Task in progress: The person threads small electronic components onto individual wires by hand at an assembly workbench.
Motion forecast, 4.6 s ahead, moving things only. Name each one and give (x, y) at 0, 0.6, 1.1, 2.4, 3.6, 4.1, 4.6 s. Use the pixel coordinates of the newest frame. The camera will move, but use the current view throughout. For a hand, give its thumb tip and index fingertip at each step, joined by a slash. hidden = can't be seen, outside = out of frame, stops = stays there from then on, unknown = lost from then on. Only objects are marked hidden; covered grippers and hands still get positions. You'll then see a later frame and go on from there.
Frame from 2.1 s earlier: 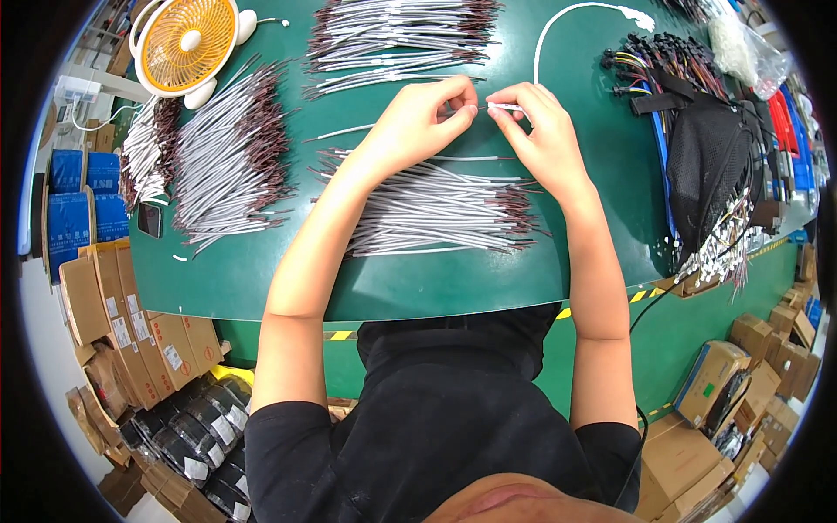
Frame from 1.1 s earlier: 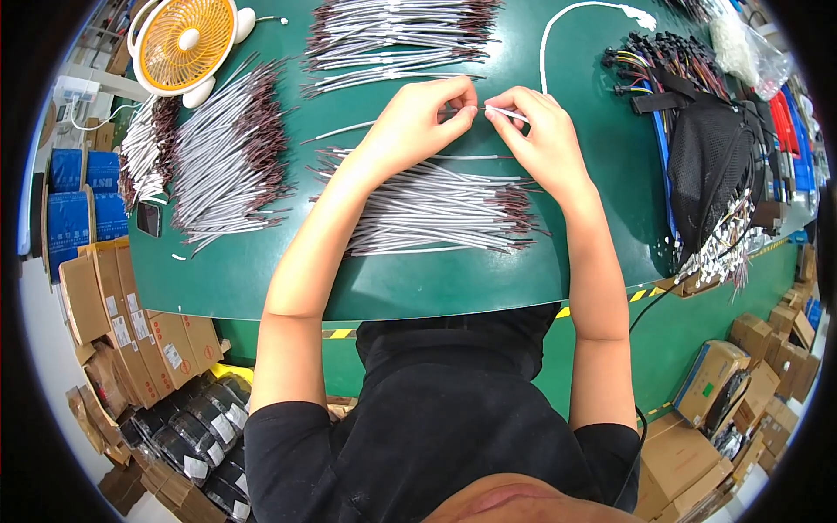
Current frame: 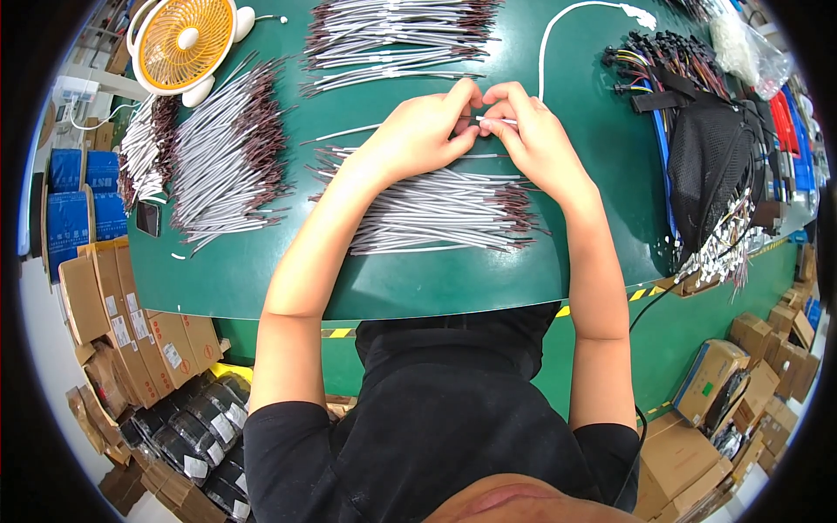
long white sleeve tubing: (548, 26) (536, 22) (540, 25) (534, 17) (532, 20) (533, 30) (528, 24)
gray wire with brown ends: (375, 127) (362, 140) (365, 137) hidden hidden hidden hidden
gray wire with brown ends: (464, 157) (464, 157) (464, 157) (391, 141) (374, 124) (382, 122) (425, 109)
left hand: (476, 130)/(472, 106) (477, 107)/(471, 106) (484, 114)/(473, 104) (486, 150)/(477, 138) (477, 106)/(473, 96) (482, 111)/(473, 105) (474, 100)/(466, 100)
right hand: (489, 121)/(488, 100) (509, 93)/(509, 83) (492, 104)/(497, 107) (524, 85)/(523, 73) (498, 102)/(497, 92) (506, 96)/(504, 84) (513, 89)/(517, 92)

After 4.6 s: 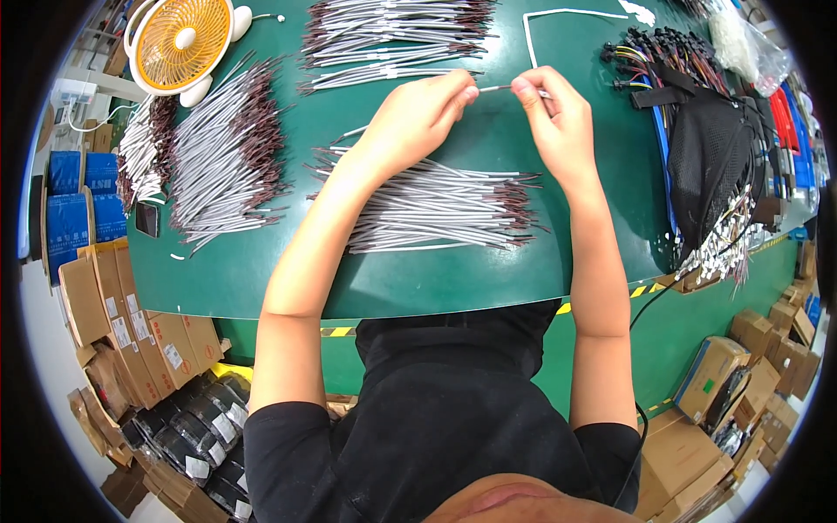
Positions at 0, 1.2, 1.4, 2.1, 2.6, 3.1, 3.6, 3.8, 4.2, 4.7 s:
gray wire with brown ends: hidden hidden hidden (416, 121) (425, 94) (425, 96) (398, 106) (397, 108) (368, 122) (364, 124)
left hand: (472, 97)/(464, 97) (462, 167)/(459, 158) (464, 178)/(464, 169) (463, 106)/(457, 107) (467, 88)/(466, 81) (467, 91)/(464, 82) (467, 97)/(466, 89) (469, 100)/(468, 91) (484, 122)/(480, 106) (480, 105)/(473, 94)
right hand: (512, 85)/(516, 88) (511, 84)/(507, 70) (502, 93)/(500, 78) (500, 97)/(500, 86) (506, 91)/(506, 84) (508, 90)/(507, 83) (507, 92)/(505, 88) (500, 98)/(497, 93) (496, 109)/(488, 97) (504, 93)/(500, 84)

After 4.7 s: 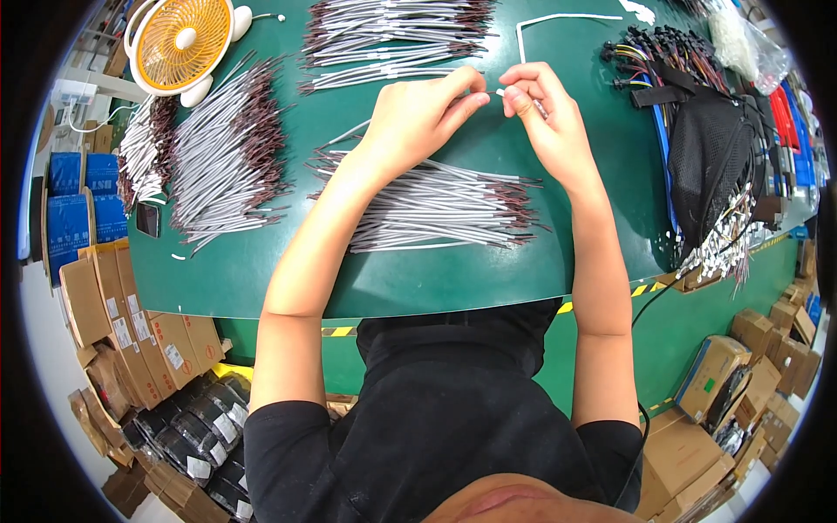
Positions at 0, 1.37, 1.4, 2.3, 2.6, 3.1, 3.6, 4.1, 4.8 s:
long white sleeve tubing: (519, 27) (517, 24) (516, 25) (517, 23) (519, 15) (518, 23) (530, 36) stops
gray wire with brown ends: (366, 123) (374, 122) (373, 123) (443, 74) (411, 72) hidden hidden hidden hidden
gray wire with brown ends: hidden hidden hidden hidden hidden hidden hidden (458, 171) (399, 114)
left hand: (482, 104)/(475, 93) (490, 120)/(485, 103) (490, 125)/(487, 107) (434, 81)/(430, 75) (405, 80)/(400, 70) (495, 143)/(486, 129) (486, 190)/(485, 178) (479, 186)/(482, 176) (470, 106)/(467, 101)
right hand: (505, 93)/(501, 83) (497, 105)/(493, 85) (498, 105)/(493, 85) (533, 73)/(532, 80) (506, 87)/(502, 79) (543, 96)/(530, 77) (499, 114)/(503, 109) (497, 110)/(489, 100) (495, 108)/(497, 95)

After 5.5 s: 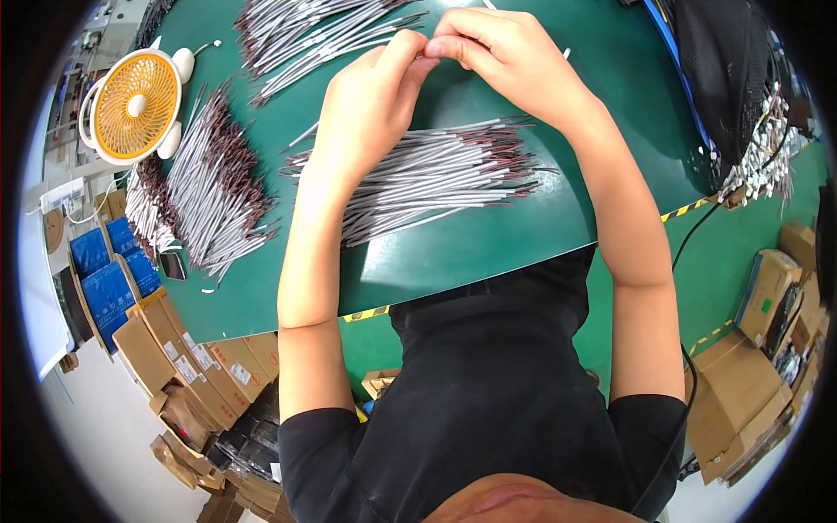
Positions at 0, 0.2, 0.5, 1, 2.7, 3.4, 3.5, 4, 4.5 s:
long white sleeve tubing: (489, 4) (503, 22) (571, 62) outside hidden outside outside outside outside
gray wire with brown ends: (315, 128) (345, 98) (360, 94) (348, 51) hidden hidden hidden hidden hidden
gray wire with brown ends: hidden hidden hidden hidden (351, 102) (357, 119) (355, 114) (350, 109) (349, 107)
left hand: (432, 63)/(419, 57) (409, 58)/(402, 56) (421, 59)/(413, 52) (342, 50)/(333, 48) (427, 58)/(427, 61) (455, 77)/(430, 56) (445, 70)/(429, 58) (431, 59)/(423, 65) (432, 66)/(418, 64)
right hand: (434, 46)/(440, 47) (448, 22)/(446, 16) (436, 48)/(438, 32) (468, 6)/(466, 4) unknown

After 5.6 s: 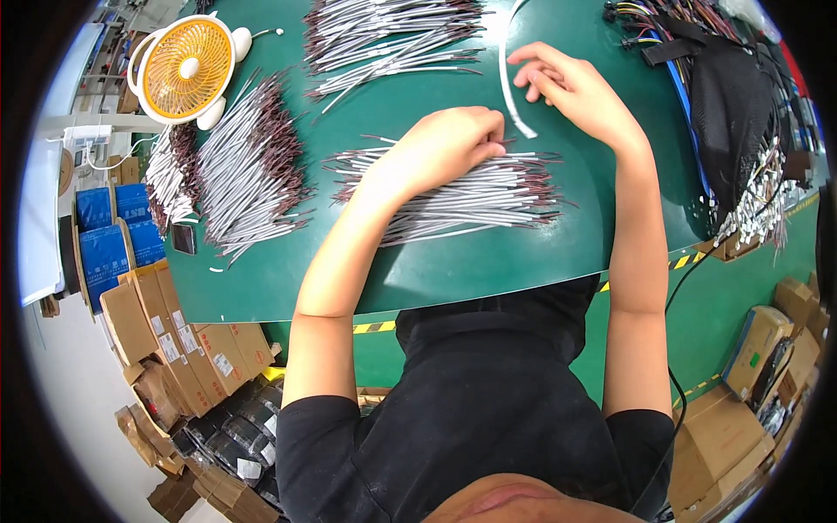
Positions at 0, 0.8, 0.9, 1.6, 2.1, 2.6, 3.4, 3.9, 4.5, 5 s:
long white sleeve tubing: (504, 52) (521, 15) (520, 16) (524, 20) (537, 17) (562, 4) (587, 17) (590, 25) (574, 29) (570, 25)
gray wire with brown ends: (395, 141) (400, 120) (400, 118) (400, 117) (379, 136) (404, 119) (441, 61) hidden hidden hidden
left hand: (499, 155)/(489, 141) (474, 94)/(474, 95) (475, 91)/(476, 91) (475, 91)/(471, 92) (491, 110)/(478, 84) (479, 82)/(471, 87) (438, 73)/(428, 68) (450, 85)/(429, 74) (493, 88)/(495, 93) (490, 80)/(491, 82)
right hand: (533, 83)/(518, 65) (506, 82)/(501, 71) (502, 82)/(498, 73) (495, 83)/(500, 78) (491, 98)/(495, 96) (516, 57)/(513, 56) (521, 49)/(526, 51) (527, 59)/(522, 45) (519, 95)/(503, 67) (514, 84)/(512, 74)

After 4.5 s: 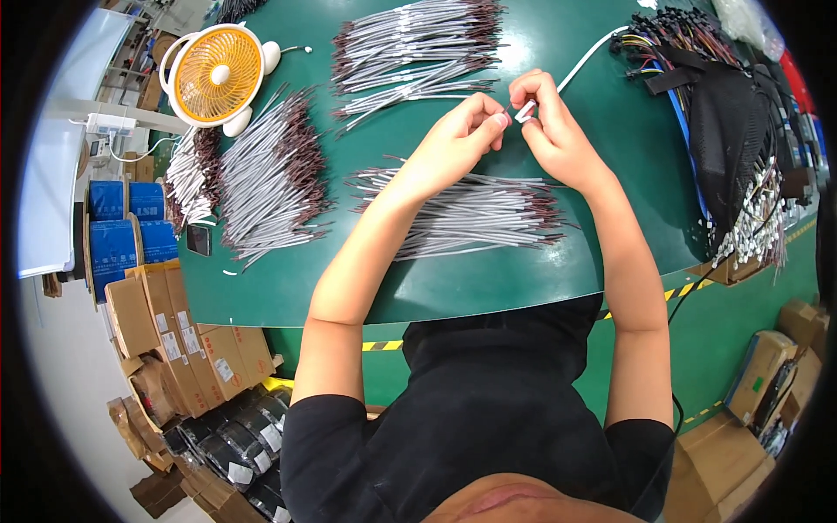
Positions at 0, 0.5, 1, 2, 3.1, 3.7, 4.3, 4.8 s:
long white sleeve tubing: (579, 63) (576, 59) (578, 58) (579, 61) (588, 67) (586, 66) (590, 59) (592, 45)
gray wire with brown ends: (432, 153) (428, 146) (424, 143) (444, 157) (446, 149) (447, 151) (459, 146) (466, 84)
left hand: (505, 117)/(507, 122) (502, 110)/(504, 111) (497, 108)/(489, 116) (517, 141)/(501, 119) (510, 134)/(495, 105) (510, 120)/(507, 123) (510, 120)/(502, 117) (456, 94)/(444, 85)
right hand: (529, 124)/(515, 98) (524, 114)/(523, 104) (507, 109)/(513, 106) (508, 121)/(527, 132) (509, 111)/(513, 115) (517, 105)/(522, 113) (533, 91)/(536, 102) (552, 70)/(553, 83)

